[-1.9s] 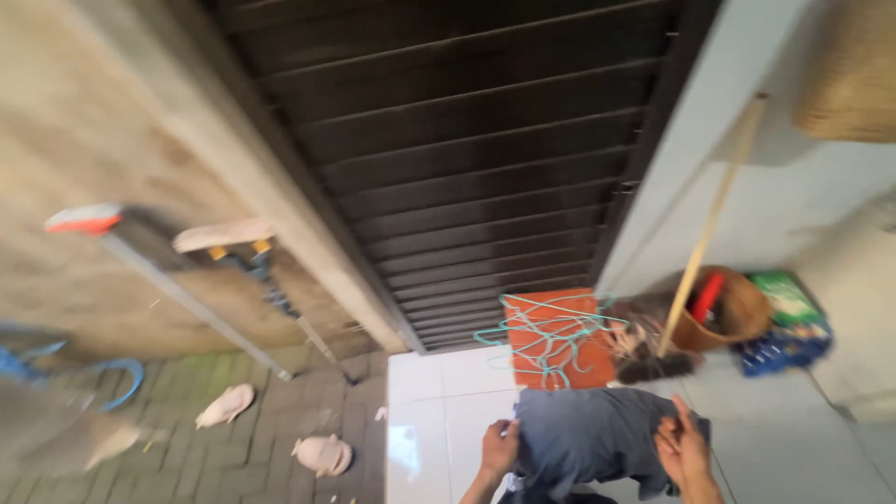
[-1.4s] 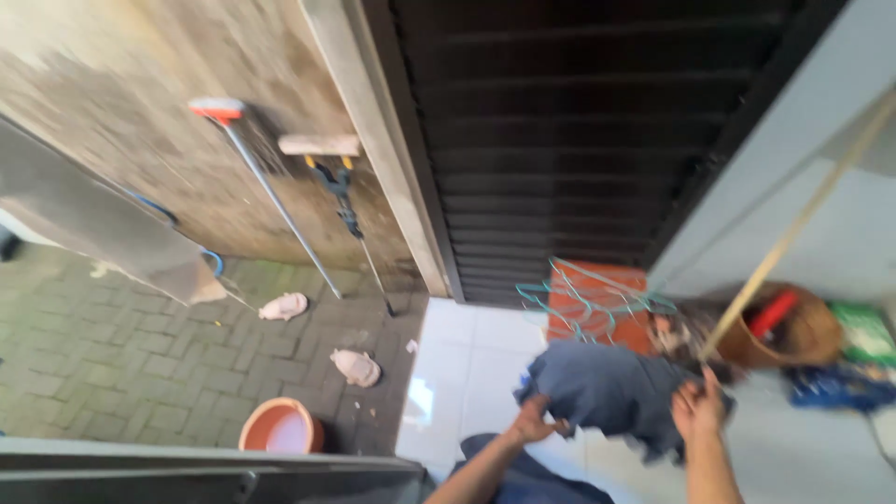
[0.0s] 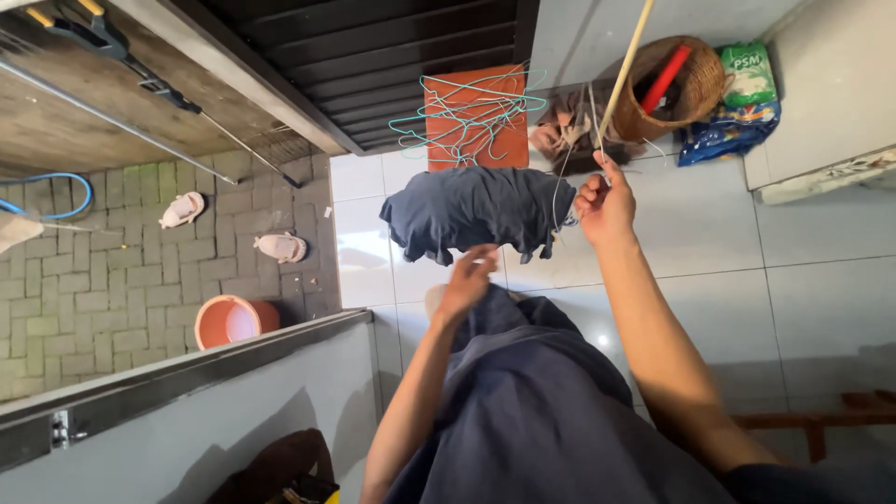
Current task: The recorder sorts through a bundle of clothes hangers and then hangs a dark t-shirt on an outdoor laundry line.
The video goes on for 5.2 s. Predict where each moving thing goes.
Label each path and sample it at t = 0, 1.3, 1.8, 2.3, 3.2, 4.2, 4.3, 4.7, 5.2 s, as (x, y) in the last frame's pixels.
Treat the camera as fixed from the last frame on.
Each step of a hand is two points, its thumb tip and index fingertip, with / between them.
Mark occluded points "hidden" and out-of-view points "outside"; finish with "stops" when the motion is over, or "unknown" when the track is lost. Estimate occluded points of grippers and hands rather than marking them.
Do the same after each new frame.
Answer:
silver wire hanger: (585, 171) (532, 119) (463, 121) (425, 122) (469, 90) (476, 128) (478, 124) (491, 135) (512, 143)
left hand: (493, 257)/(497, 250) (389, 203)/(377, 242) (366, 233)/(364, 270) (351, 59)/(385, 59) (362, 9)/(399, 36) (390, 52)/(383, 64) (391, 51)/(385, 63) (375, 33)/(384, 16) (390, 57)/(381, 37)
right hand: (608, 164)/(597, 158) (573, 113)/(563, 88) (519, 110)/(509, 92) (466, 87)/(449, 95) (520, 139)/(508, 137) (548, 194)/(513, 182) (547, 199)/(512, 186) (560, 175)/(522, 163) (584, 49)/(536, 76)

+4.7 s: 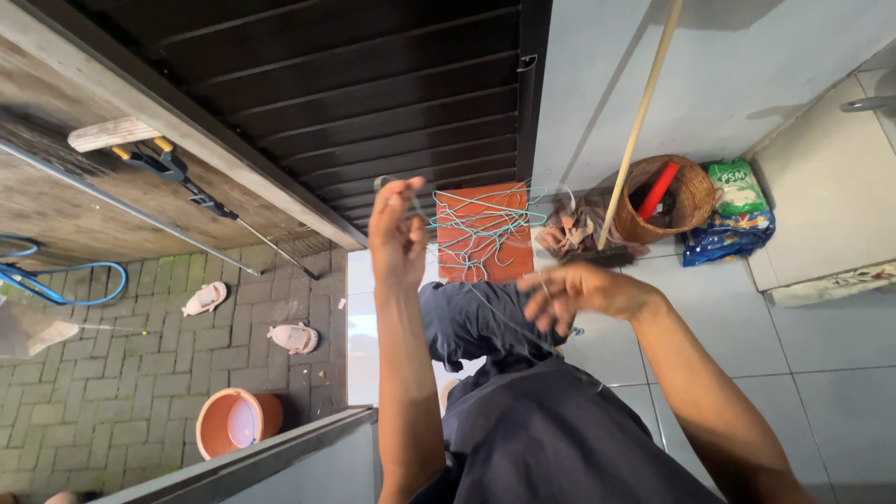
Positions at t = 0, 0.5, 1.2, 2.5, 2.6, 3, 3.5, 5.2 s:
silver wire hanger: (490, 280) (510, 283) (517, 275) (596, 305) (601, 315) (595, 319) (567, 352) hidden
dark navy t-shirt: (483, 319) (483, 319) (483, 319) (521, 336) (521, 337) (486, 285) (410, 307) (466, 387)
left hand: (391, 198)/(399, 186) (403, 211)/(396, 196) (391, 209)/(392, 201) (469, 289)/(466, 289) (472, 286)/(469, 283) (452, 229)/(446, 238) (377, 301)/(376, 257) (341, 478)/(367, 442)
right hand: (555, 318)/(521, 301) (571, 206)/(530, 226) (571, 204)/(540, 230) (609, 290)/(605, 285) (616, 302)/(611, 297) (616, 301)/(608, 294) (556, 334)/(561, 318) unknown

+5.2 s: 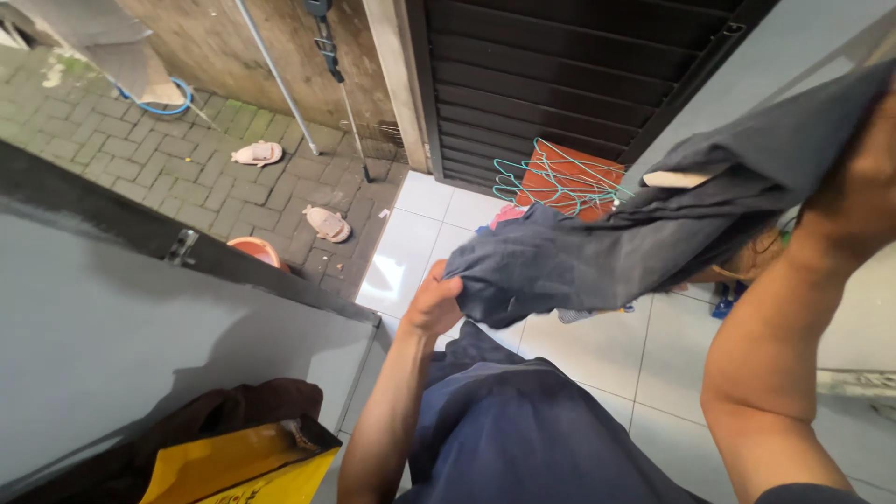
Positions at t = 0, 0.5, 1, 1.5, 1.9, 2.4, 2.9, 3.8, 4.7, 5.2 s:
silver wire hanger: hidden (590, 207) (581, 223) (536, 282) (598, 271) (605, 277) (628, 301) (535, 270) (524, 261) (487, 153)
dark navy t-shirt: (644, 231) (482, 265) (511, 281) (519, 325) (537, 318) (490, 305) (440, 271) (465, 297) (463, 252) (381, 158)
left hand: (465, 280)/(487, 268) (486, 291)/(496, 264) (460, 257)/(461, 259) (491, 295)/(489, 283) (491, 308)/(492, 299) (497, 259)/(496, 254) (472, 221)/(473, 205) (503, 257)/(502, 239) (475, 243)/(468, 178) (320, 51)/(316, 42)

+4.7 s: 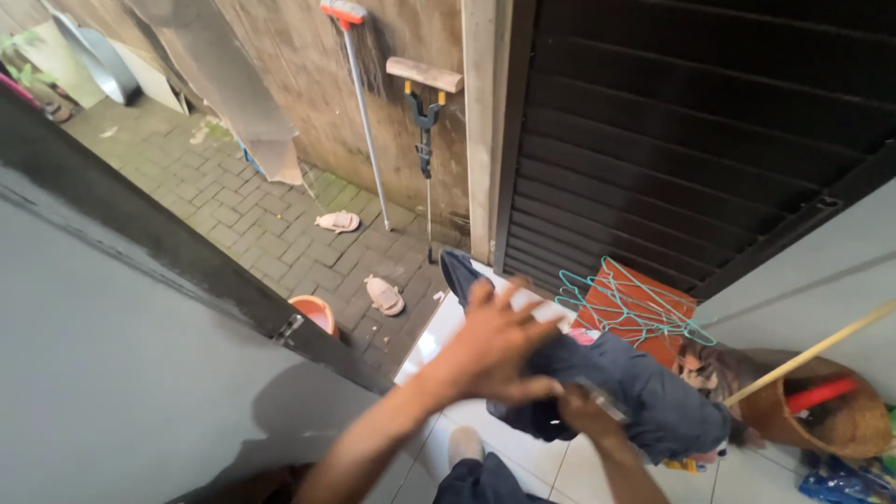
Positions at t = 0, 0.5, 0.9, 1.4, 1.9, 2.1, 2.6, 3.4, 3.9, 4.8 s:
silver wire hanger: (588, 395) (575, 296) (526, 257) (515, 247) (485, 242) (485, 206) (427, 215) (463, 199) (417, 206) (463, 211)
dark navy t-shirt: (525, 371) (479, 288) (443, 283) (452, 274) (450, 271) (437, 272) (438, 287) (473, 285) (418, 260) (461, 254)
left hand: (557, 389)/(558, 322) (453, 204)/(451, 196) (480, 200)/(438, 167) (481, 211)/(475, 215) (472, 229)/(444, 219) (473, 204)/(435, 206) (407, 178)/(377, 190) (456, 197)/(417, 206) (403, 194)/(380, 210) (447, 189)/(418, 205)
right hand: (565, 381)/(559, 365) (561, 284)/(550, 295) (536, 240)/(524, 250) (511, 221)/(497, 237) (509, 252)/(489, 244) (494, 310)/(479, 313) (516, 315)/(533, 307) (505, 281)/(510, 270) (536, 234)/(536, 191) (536, 223)/(529, 215)

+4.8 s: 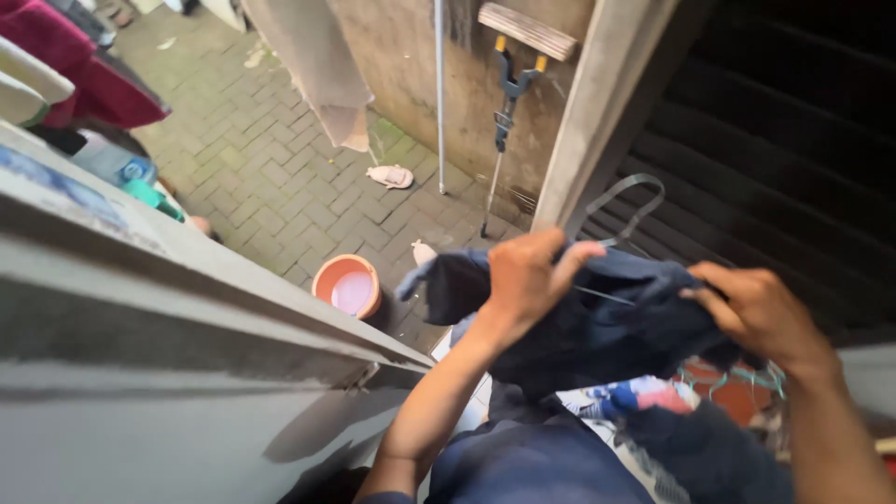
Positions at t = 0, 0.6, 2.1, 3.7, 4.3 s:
silver wire hanger: (599, 266) (587, 239) (461, 78) outside outside
dark navy t-shirt: (588, 322) (573, 249) (473, 96) (416, 52) (395, 18)
left hand: (599, 252)/(550, 260) (554, 242)/(552, 237) (445, 87)/(438, 86) outside (160, 15)/(154, 2)
right hand: (690, 292)/(681, 278) (643, 228)/(635, 220) (504, 68)/(502, 69) outside outside

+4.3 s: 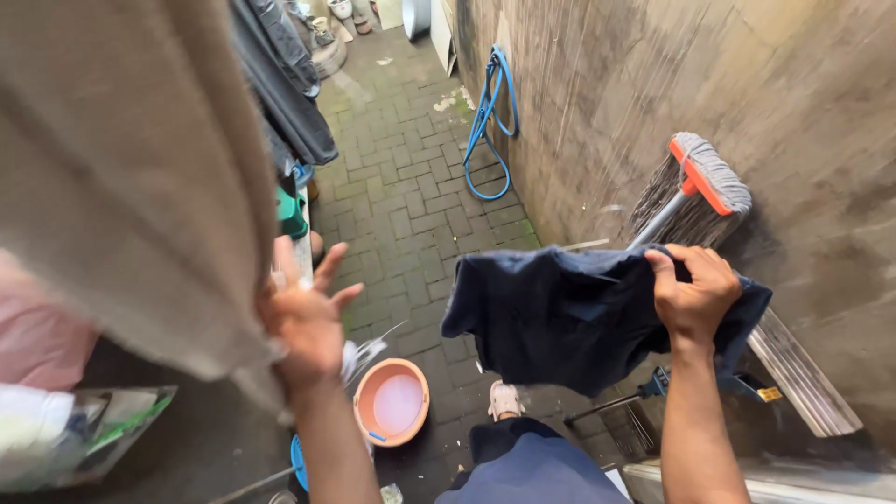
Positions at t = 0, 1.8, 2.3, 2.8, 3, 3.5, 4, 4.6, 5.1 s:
silver wire hanger: (595, 252) (482, 61) (413, 11) outside outside outside outside outside outside
dark navy t-shirt: (581, 315) (475, 102) (399, 55) (389, 8) outside outside outside outside outside
right hand: (652, 247)/(666, 252) (508, 50)/(515, 49) outside outside outside outside outside outside outside

